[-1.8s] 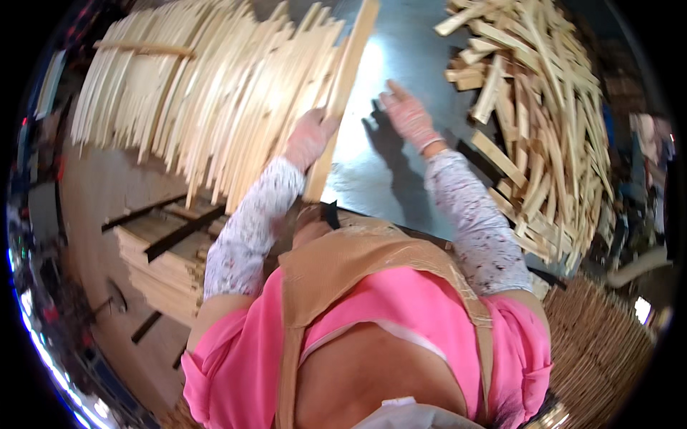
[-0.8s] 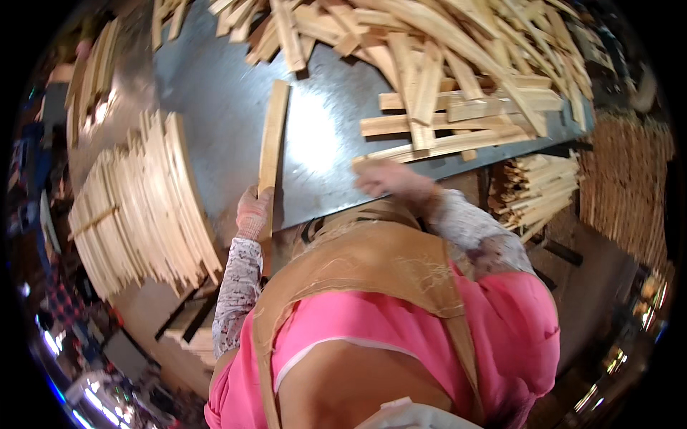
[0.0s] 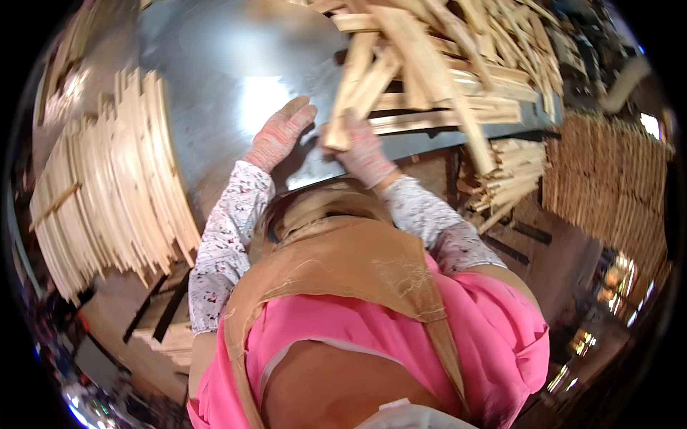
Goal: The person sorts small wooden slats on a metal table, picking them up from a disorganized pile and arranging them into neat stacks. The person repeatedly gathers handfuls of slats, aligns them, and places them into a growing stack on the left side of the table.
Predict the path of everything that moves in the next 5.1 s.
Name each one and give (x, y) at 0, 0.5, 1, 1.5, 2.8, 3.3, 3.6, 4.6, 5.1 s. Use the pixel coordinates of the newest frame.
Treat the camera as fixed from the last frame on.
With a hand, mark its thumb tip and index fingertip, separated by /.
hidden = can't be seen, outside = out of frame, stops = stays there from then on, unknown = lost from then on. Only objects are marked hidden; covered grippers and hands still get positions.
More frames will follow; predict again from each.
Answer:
knotted wooden slat: (349, 88) (339, 83) (246, 149) (190, 149) (150, 160) (150, 160) hidden hidden hidden
long pale wooden slat: (370, 88) (352, 91) (282, 151) (171, 162) (136, 173) (136, 173) hidden hidden hidden
long knotted wooden slat: hidden hidden (281, 110) (281, 110) (255, 137) (193, 130) (184, 121) (184, 121) hidden
pale wooden slat: hidden hidden hidden (272, 68) (272, 68) (272, 68) (227, 41) (235, 114) (193, 143)
tan wooden slat: hidden hidden hidden hidden (128, 89) (128, 89) (128, 89) (246, 108) (235, 110)
left hand: (311, 110)/(307, 101) (348, 107)/(348, 97) (237, 263)/(240, 233) (212, 184)/(192, 177) (161, 205)/(147, 199) (216, 214)/(200, 195) (219, 187)/(198, 173) (246, 137)/(236, 135) (219, 176)/(201, 160)
right hand: (326, 133)/(328, 127) (344, 118)/(350, 86) (396, 63)/(412, 37) (377, 61)/(382, 52) (242, 168)/(252, 175) (229, 141)/(226, 124) (255, 59)/(255, 40) (269, 136)/(272, 137) (258, 131)/(254, 139)

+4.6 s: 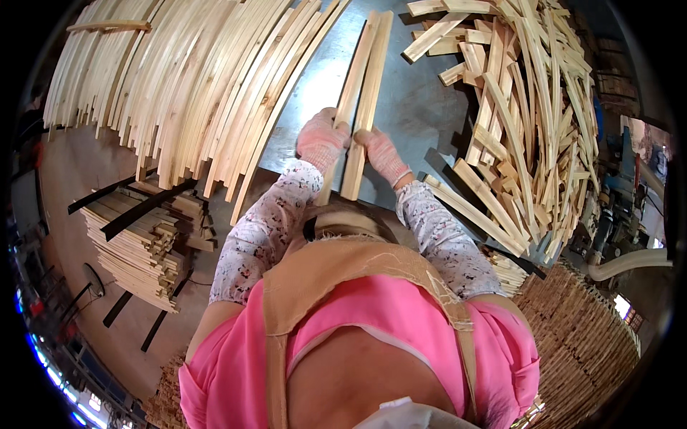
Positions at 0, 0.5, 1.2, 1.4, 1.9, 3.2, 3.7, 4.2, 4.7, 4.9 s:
pale wooden slat: (349, 97) (293, 89) (279, 71) hidden hidden hidden hidden hidden hidden hidden
tan wooden slat: (368, 102) (356, 95) (295, 81) (300, 75) (289, 76) (280, 102) stops
extra-long pale wooden slat: hidden hidden (290, 63) (292, 47) (256, 69) hidden (144, 131) stops
wide brown-streaked slat: hidden hidden hidden hidden hidden (194, 108) (194, 108) (197, 80) (135, 120) (171, 315)
left hand: (345, 124)/(332, 113) (294, 137)/(286, 110) (254, 139)/(245, 116) (276, 133)/(265, 114) (252, 128)/(240, 104) (165, 114)/(149, 98) (196, 172)/(207, 167) (164, 150)/(189, 137) (183, 188)/(167, 176) (185, 303)/(181, 297)
right hand: (358, 136)/(356, 137) (356, 126)/(344, 128) (343, 1)/outside outside (284, 123)/(272, 102) (276, 99)/(298, 85) (276, 97)/(306, 77) (275, 97)/(307, 79) (300, 92)/(307, 114) (302, 110)/(309, 118)

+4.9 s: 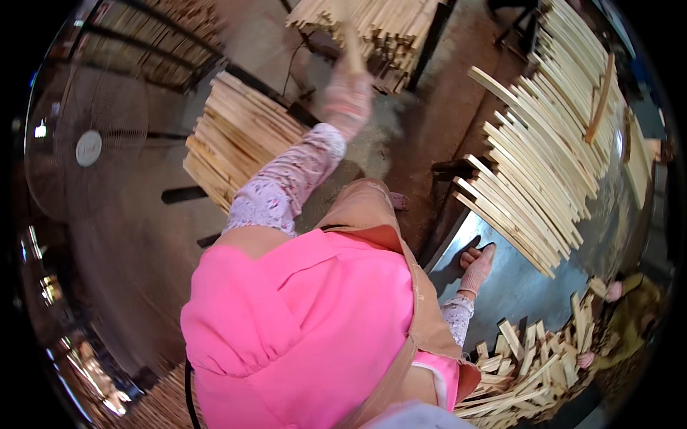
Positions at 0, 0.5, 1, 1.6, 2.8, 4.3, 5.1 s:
extra-long pale wooden slat: (534, 120) (534, 120) (534, 120) (553, 132) stops
wide brown-streaked slat: (350, 41) (262, 146) hidden hidden hidden hidden hidden
left hand: (372, 76)/(372, 69) (297, 164)/(290, 170) (415, 170)/(417, 161) (543, 109)/(533, 103) (315, 150)/(309, 151) (491, 229)/(514, 227) (405, 397)/(420, 394)
right hand: (494, 245)/(484, 246) (446, 254)/(451, 248) (414, 320)/(418, 315) (413, 327)/(406, 326) (392, 334)/(394, 327) (465, 280)/(465, 278) (355, 403)/(352, 392)

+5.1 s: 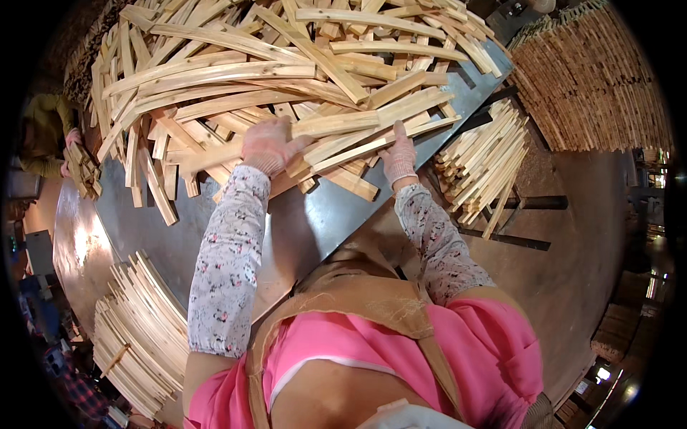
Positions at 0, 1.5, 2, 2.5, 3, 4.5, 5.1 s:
bunch of pale wooden slats: (306, 131) (192, 268) (198, 262) (194, 288) (194, 294) hidden hidden
pale wooden slat: (370, 148) (213, 214) (207, 261) (193, 282) (194, 286) hidden hidden
pale wooden slat: hidden (152, 232) (152, 232) (143, 229) (172, 309) hidden hidden
left hand: (308, 147)/(288, 128) (189, 295)/(201, 285) (188, 293)/(191, 285) (229, 326)/(210, 318) (129, 337)/(130, 345) (404, 163)/(393, 141) (387, 226)/(378, 210)
right hand: (396, 123)/(396, 127) (193, 250)/(204, 245) (199, 286)/(202, 275) (186, 228)/(191, 210) (224, 312)/(218, 288) (497, 179)/(497, 183) (480, 170)/(485, 163)

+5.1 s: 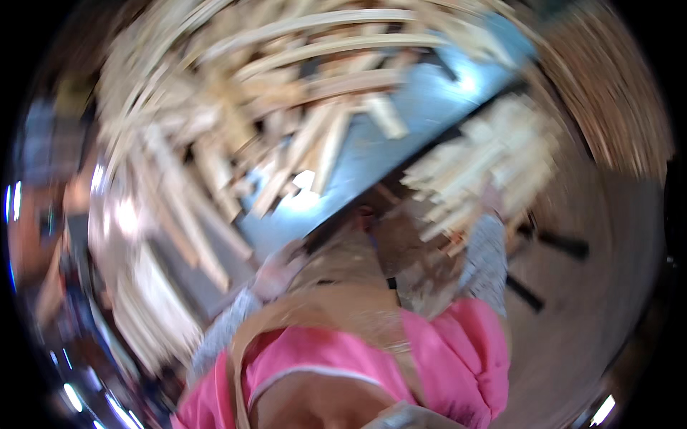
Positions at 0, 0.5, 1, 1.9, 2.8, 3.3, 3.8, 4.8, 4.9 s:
thick tan wooden slat: hidden (159, 206) (149, 221) (168, 266) (101, 253) (98, 221) (86, 245) stops
long tan wooden slat: hidden hidden (174, 226) (174, 226) (174, 226) (174, 226) (191, 232) (174, 263) (176, 264)
left hand: (301, 264)/(300, 245) (221, 234)/(199, 229) (191, 257)/(180, 251) (221, 297)/(213, 296) (127, 252)/(129, 253) (120, 232)/(117, 230) (181, 259)/(180, 247) (218, 299)/(205, 289) (223, 302)/(209, 291)
right hand: (477, 188)/(488, 179) (305, 186)/(305, 156) (220, 207)/(221, 175) (186, 131)/(177, 103) (182, 290)/(182, 264) (186, 292)/(190, 269) (201, 249)/(203, 228) (245, 277)/(243, 256) (247, 279)/(243, 259)

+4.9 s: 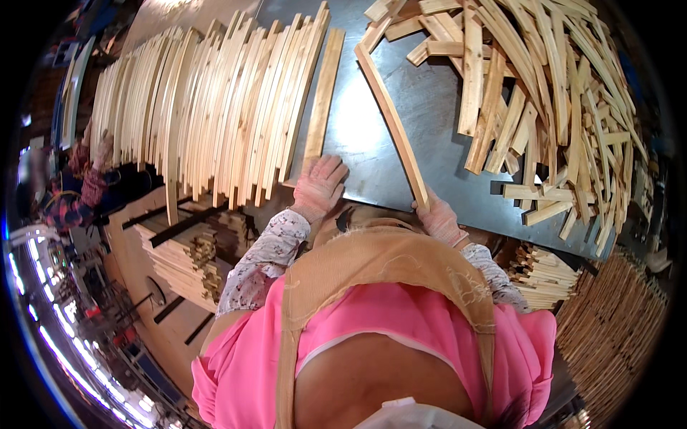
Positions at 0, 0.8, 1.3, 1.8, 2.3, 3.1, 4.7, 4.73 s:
long tan wooden slat: (394, 123) (318, 79) hidden hidden hidden hidden hidden hidden
bunch of long wooden slats: hidden hidden (509, 79) (532, 193) (570, 161) (528, 64) (433, 54) (429, 50)
narrow wooden slat: hidden hidden hidden (508, 124) (485, 107) (518, 59) hidden hidden
left hand: (338, 187)/(334, 161) (303, 164)/(312, 146) (434, 145)/(429, 129) (515, 118)/(516, 123) (472, 140)/(470, 130) (515, 128)/(505, 104) (449, 97)/(437, 78) (442, 97)/(430, 78)
right hand: (416, 204)/(421, 181) (310, 156)/(310, 156) (470, 148)/(477, 145) (505, 288)/(522, 267) (535, 230)/(546, 211) (513, 155)/(524, 126) (491, 93)/(499, 68) (502, 90)/(515, 65)

